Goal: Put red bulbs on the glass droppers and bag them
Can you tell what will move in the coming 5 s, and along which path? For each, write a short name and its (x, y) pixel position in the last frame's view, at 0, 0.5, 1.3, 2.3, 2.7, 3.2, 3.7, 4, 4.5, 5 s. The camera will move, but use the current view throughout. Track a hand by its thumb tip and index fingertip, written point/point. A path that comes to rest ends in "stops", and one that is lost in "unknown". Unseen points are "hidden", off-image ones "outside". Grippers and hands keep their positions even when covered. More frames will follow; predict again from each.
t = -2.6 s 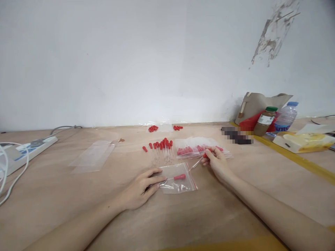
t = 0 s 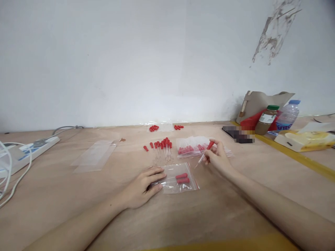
glass dropper with red bulb: (205, 153) (190, 166) (173, 171) (173, 171) (173, 171) (173, 171) (173, 171) (173, 171) (173, 171) hidden
glass dropper with red bulb: hidden hidden hidden (169, 147) (171, 146) (206, 157) (198, 163) (186, 169) (175, 173) (175, 173)
left hand: (161, 186)/(168, 175) (161, 185)/(167, 168) (161, 186)/(168, 171) (161, 187)/(169, 177) unknown
right hand: (204, 150)/(209, 140) (196, 162)/(199, 159) (189, 166)/(187, 163) (168, 141)/(168, 144) (175, 133)/(175, 134) (213, 148)/(216, 148) (203, 155)/(207, 156) (194, 168)/(196, 165) (192, 168)/(189, 163) (192, 162)/(191, 162)

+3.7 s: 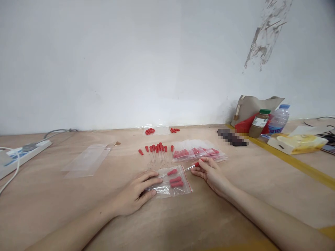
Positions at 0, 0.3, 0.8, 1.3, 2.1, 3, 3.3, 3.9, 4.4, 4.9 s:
glass dropper with red bulb: (193, 167) (181, 174) (169, 177) (169, 177) (169, 177) (169, 177) (169, 177) hidden hidden hidden
glass dropper with red bulb: (172, 153) (172, 153) (172, 153) (172, 153) (176, 141) (196, 165) (195, 168) (181, 174) (176, 177) (176, 177)
right hand: (198, 159)/(202, 160) (188, 172)/(190, 169) (186, 172)/(184, 167) (187, 166)/(186, 166) (175, 137)/(176, 135) (201, 156)/(203, 156) (200, 158)/(202, 157) (188, 171)/(192, 169) (185, 175)/(185, 174) (184, 175)/(182, 176)

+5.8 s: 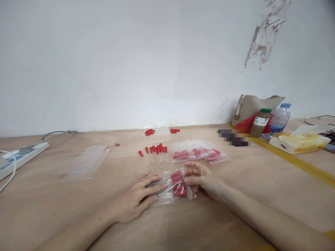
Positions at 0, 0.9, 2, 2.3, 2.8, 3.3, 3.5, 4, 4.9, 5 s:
clear zip bag: (174, 186) (177, 190) (183, 152) (182, 153) (179, 152) stops
clear zip bag: (85, 162) (85, 162) (92, 158) (93, 157) (114, 154) (164, 187) (165, 188) (166, 187) (167, 185) (167, 184)
glass dropper with red bulb: hidden hidden hidden hidden (165, 154) (183, 141) (195, 159) (196, 165) (174, 185) (174, 186)
right hand: (184, 181)/(186, 166) (184, 178)/(187, 180) (183, 155)/(189, 154) (180, 152)/(181, 154) (166, 149)/(165, 148) (185, 133)/(185, 131) (200, 144)/(201, 143) (202, 154)/(204, 153) (185, 187)/(186, 181) (183, 187)/(184, 184)

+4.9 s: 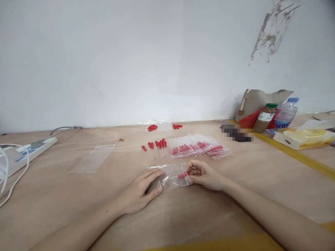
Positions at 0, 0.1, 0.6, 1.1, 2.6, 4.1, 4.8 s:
glass dropper with red bulb: hidden hidden hidden (166, 148) (180, 175) (171, 170) (171, 170)
glass dropper with red bulb: hidden hidden hidden hidden hidden (202, 150) (187, 171)
left hand: (159, 188)/(165, 173) (157, 187)/(164, 174) (155, 188)/(164, 182) (155, 188)/(164, 182) (156, 188)/(165, 174) (155, 188)/(164, 180) (156, 188)/(165, 179)
right hand: (187, 180)/(188, 174) (186, 179)/(186, 177) (190, 164)/(191, 165) (164, 139)/(165, 143) (190, 172)/(186, 171) (207, 136)/(209, 135) (194, 170)/(197, 169)

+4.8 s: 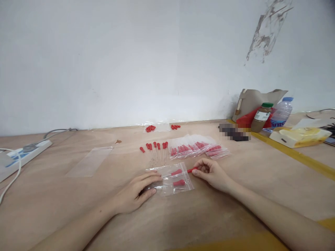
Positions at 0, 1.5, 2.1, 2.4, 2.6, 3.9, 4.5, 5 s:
glass dropper with red bulb: (186, 172) (172, 174) (172, 174) (172, 174) (172, 174) hidden hidden hidden
glass dropper with red bulb: hidden (168, 148) (200, 160) (189, 171) (186, 174) (174, 176) (174, 176) hidden
glass dropper with red bulb: (163, 151) (163, 151) (163, 151) (163, 151) (163, 151) (166, 148) (204, 161) (203, 161)
left hand: (154, 190)/(164, 181) (153, 191)/(164, 181) (154, 190)/(166, 184) (155, 191)/(167, 185) (156, 194)/(168, 188) (156, 196)/(167, 188) (155, 195)/(168, 186) (155, 194)/(168, 185)
right hand: (193, 171)/(196, 169) (165, 139)/(167, 140) (208, 149)/(210, 149) (197, 167)/(201, 165) (192, 174)/(195, 171) (162, 139)/(163, 139) (209, 151)/(212, 150) (209, 152)/(212, 151)

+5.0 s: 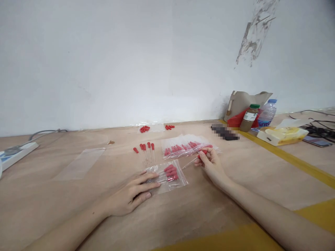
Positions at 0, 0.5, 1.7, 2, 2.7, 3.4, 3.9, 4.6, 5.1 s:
clear zip bag: (166, 177) (166, 175) (165, 178) (170, 180) (179, 138) (170, 148) (165, 150) stops
clear zip bag: (80, 164) (80, 164) (80, 164) (80, 164) (80, 164) (92, 160) (160, 183) stops
glass dropper with red bulb: (194, 160) (191, 165) (171, 177) hidden hidden hidden hidden hidden hidden
glass dropper with red bulb: (153, 152) (153, 152) (153, 152) (153, 152) (153, 152) (153, 152) (153, 152) (162, 138) (192, 159)
left hand: (148, 193)/(161, 184) (148, 193)/(161, 185) (150, 193)/(162, 181) (151, 197)/(163, 186) (139, 169)/(143, 162) (97, 157)/(92, 167) (152, 196)/(158, 177) (147, 193)/(155, 179) (149, 191)/(155, 179)
right hand: (200, 151)/(203, 151) (195, 158)/(199, 161) (180, 173)/(184, 176) (180, 169)/(183, 171) (191, 135)/(197, 136) (174, 150)/(180, 155) (164, 147)/(163, 150) (162, 132)/(162, 131) (198, 147)/(202, 147)

